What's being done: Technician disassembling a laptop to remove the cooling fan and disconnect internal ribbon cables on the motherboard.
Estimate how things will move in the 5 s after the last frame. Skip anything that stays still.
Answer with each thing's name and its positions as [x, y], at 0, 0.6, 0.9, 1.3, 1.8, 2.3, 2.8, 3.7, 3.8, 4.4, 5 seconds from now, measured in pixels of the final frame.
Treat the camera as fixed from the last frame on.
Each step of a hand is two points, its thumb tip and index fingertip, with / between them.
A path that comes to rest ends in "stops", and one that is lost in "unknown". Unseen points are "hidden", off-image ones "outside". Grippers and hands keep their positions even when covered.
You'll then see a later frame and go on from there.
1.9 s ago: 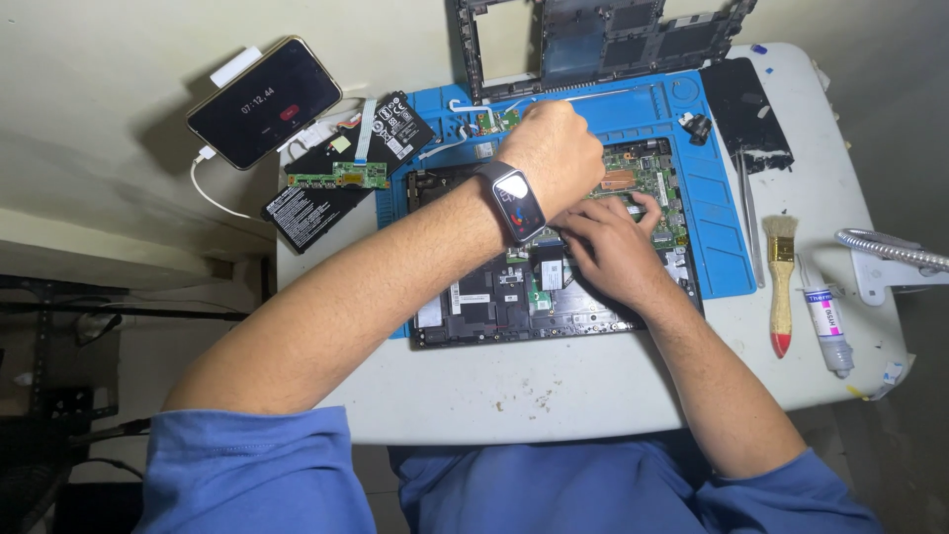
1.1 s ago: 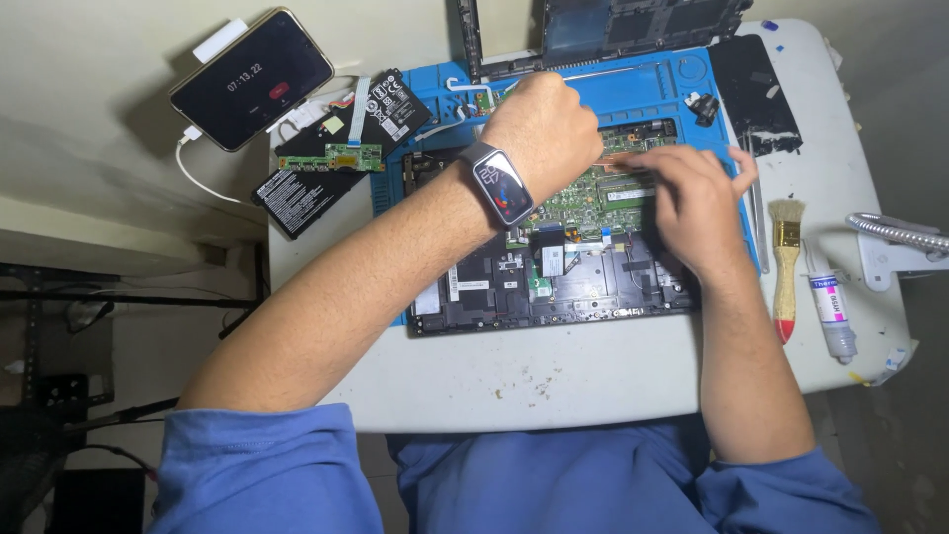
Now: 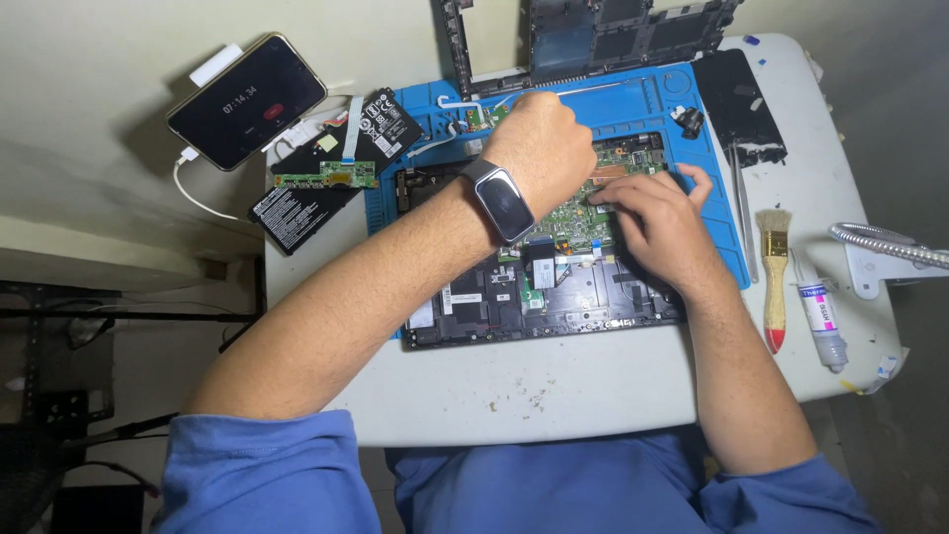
right hand: [624, 211]/[593, 206] [585, 224]/[575, 219] [603, 211]/[590, 202] [585, 220]/[586, 214] [584, 219]/[585, 216] [587, 221]/[586, 214] [585, 221]/[586, 214] [583, 220]/[586, 222] [584, 221]/[585, 223] [584, 222]/[584, 224] [582, 221]/[584, 215]

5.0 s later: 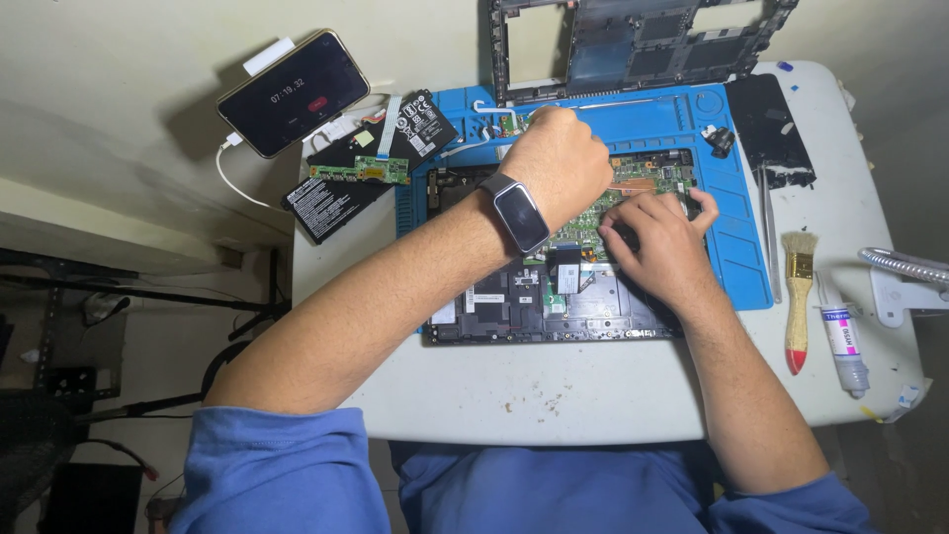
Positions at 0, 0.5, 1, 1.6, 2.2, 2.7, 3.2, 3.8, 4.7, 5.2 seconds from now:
thin precision screwdriver: hidden hidden [504, 218] [515, 228] [519, 240] [514, 242] [515, 242] [425, 190] [457, 147] hidden
left hand: [566, 164]/[560, 179] [537, 158]/[528, 184] [482, 215]/[486, 221] [495, 220]/[499, 228] [512, 244]/[515, 236] [509, 244]/[511, 235] [506, 246]/[508, 235] [420, 194]/[412, 193] [452, 169]/[448, 170] [504, 145]/[492, 160]
right hand: [609, 232]/[611, 226] [609, 231]/[611, 225] [601, 213]/[604, 193] [598, 215]/[601, 212] [584, 223]/[587, 210] [571, 237]/[573, 223] [569, 243]/[571, 231] [580, 236]/[585, 209] [583, 248]/[580, 223] [586, 249]/[577, 227]

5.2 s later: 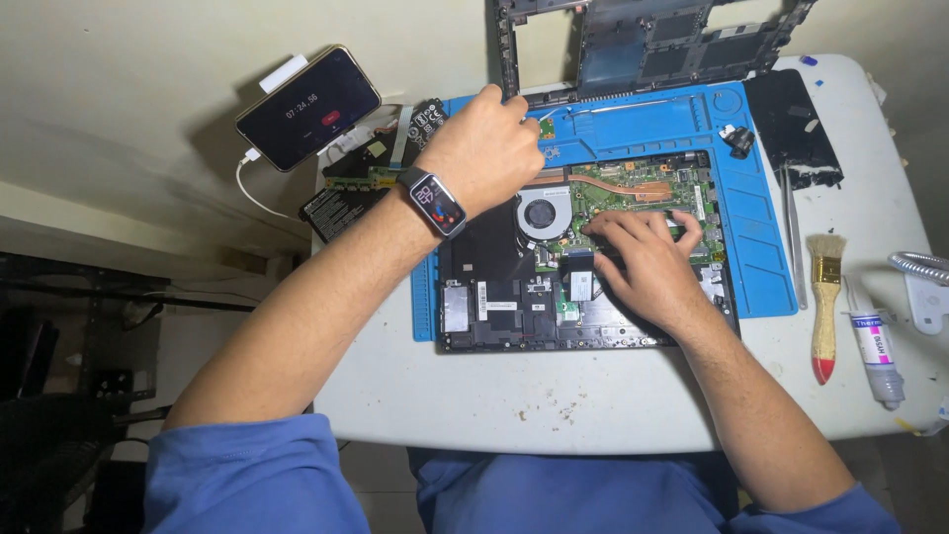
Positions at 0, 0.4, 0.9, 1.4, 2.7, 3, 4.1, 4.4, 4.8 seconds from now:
left hand: [512, 155]/[501, 170] [516, 138]/[498, 161] [507, 135]/[493, 161] [503, 129]/[503, 153] [513, 132]/[504, 159] [510, 136]/[502, 163] [512, 127]/[510, 154] [513, 130]/[502, 160] [506, 132]/[500, 157]

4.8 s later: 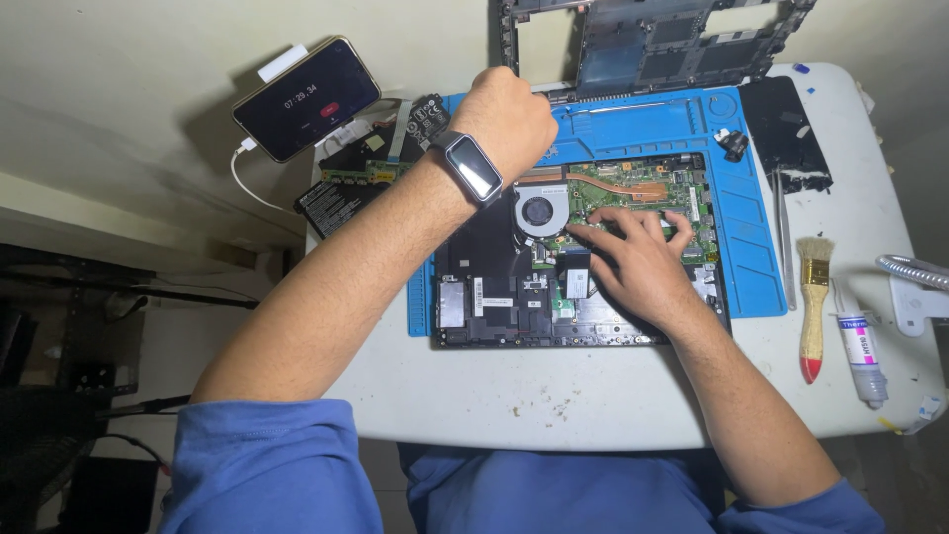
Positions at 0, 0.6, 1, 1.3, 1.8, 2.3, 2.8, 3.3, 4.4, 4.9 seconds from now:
thin precision screwdriver: hidden hidden hidden hidden hidden hidden hidden [498, 208] [536, 233] [540, 233]
left hand: [507, 127]/[501, 152] [505, 122]/[501, 152] [519, 123]/[509, 151] [524, 122]/[513, 150] [523, 124]/[515, 149] [523, 122]/[511, 150] [514, 137]/[481, 156] [481, 207]/[478, 221] [525, 233]/[514, 238] [530, 238]/[521, 236]
right hand: [594, 256]/[570, 231] [596, 255]/[570, 230] [593, 257]/[570, 231] [594, 256]/[570, 231] [593, 256]/[570, 230] [593, 256]/[569, 229] [594, 257]/[571, 230] [602, 221]/[606, 202] [583, 232]/[578, 225] [584, 232]/[582, 223]

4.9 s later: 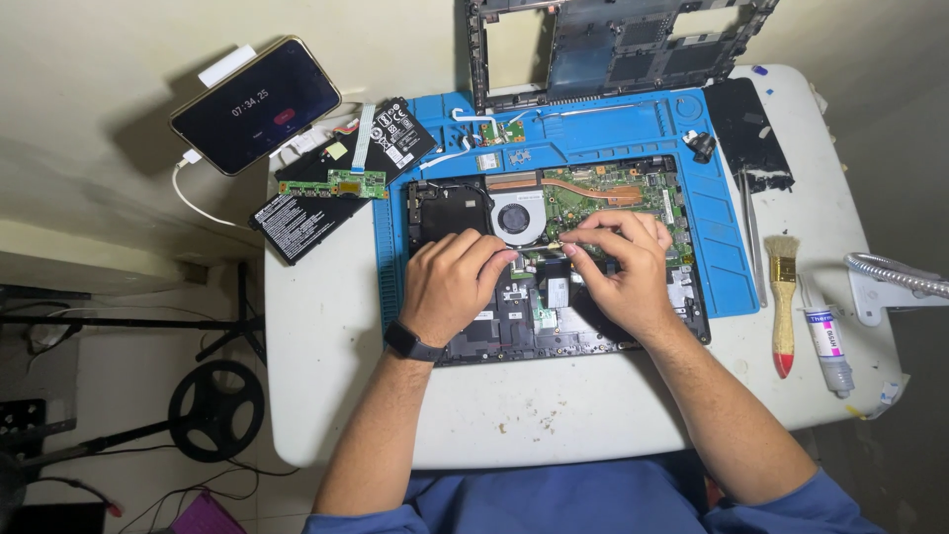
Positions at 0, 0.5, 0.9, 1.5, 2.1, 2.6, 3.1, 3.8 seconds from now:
thin precision screwdriver: [522, 248] [478, 219] [452, 200] [437, 203] [443, 205] [445, 206] [458, 214] [471, 238]
left hand: [512, 254]/[502, 252] [465, 227]/[463, 224] [464, 221]/[442, 225] [456, 224]/[428, 236] [460, 228]/[432, 240] [460, 228]/[433, 242] [467, 228]/[444, 240] [464, 223]/[462, 235]
right hand: [566, 245]/[564, 237] [626, 216]/[645, 181] [649, 213]/[662, 182] [729, 193]/[726, 178] [738, 184]/[727, 174] [741, 192]/[717, 183] [737, 193]/[720, 178] [587, 258]/[601, 225]

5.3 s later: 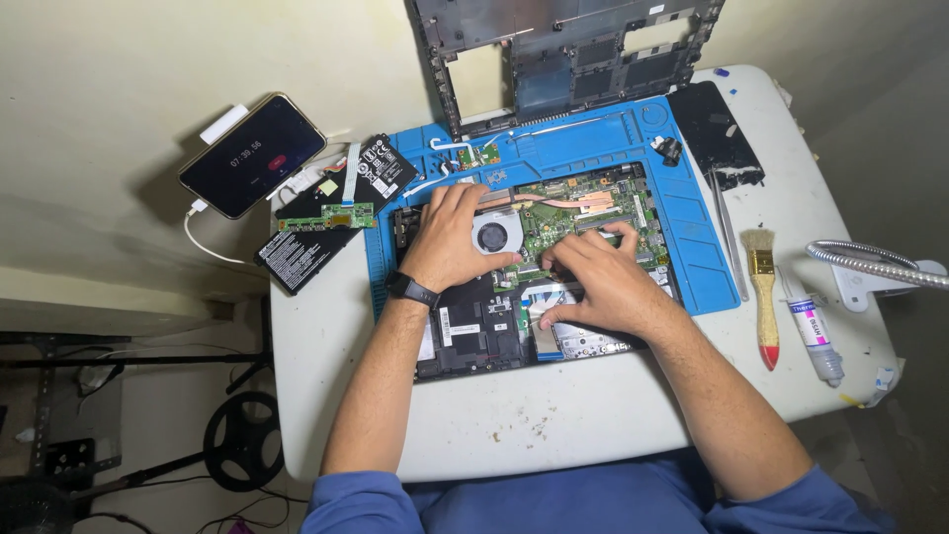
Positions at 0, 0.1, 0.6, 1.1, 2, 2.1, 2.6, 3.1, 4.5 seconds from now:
cooling fan with copper heatsink: [497, 231] [497, 232] [493, 231] [486, 228] [437, 281] [432, 298] [414, 324] [349, 317] [305, 221]
thin precision screwdriver: hidden hidden hidden [475, 234] [374, 266] [370, 281] [351, 328] [291, 404] [251, 277]
left hand: [513, 261]/[488, 193] [513, 260]/[486, 192] [509, 256]/[477, 185] [505, 251]/[471, 183] [377, 297]/[483, 241] [372, 308]/[474, 258] [323, 338]/[433, 312] [367, 358]/[369, 353] [300, 255]/[307, 252]
right hand: [540, 330]/[549, 267] [540, 330]/[549, 267] [539, 330]/[548, 267] [541, 331]/[550, 268] [551, 266]/[555, 247] [547, 261]/[557, 243] [437, 318]/[438, 321] [378, 324]/[378, 311] [426, 422]/[422, 412]

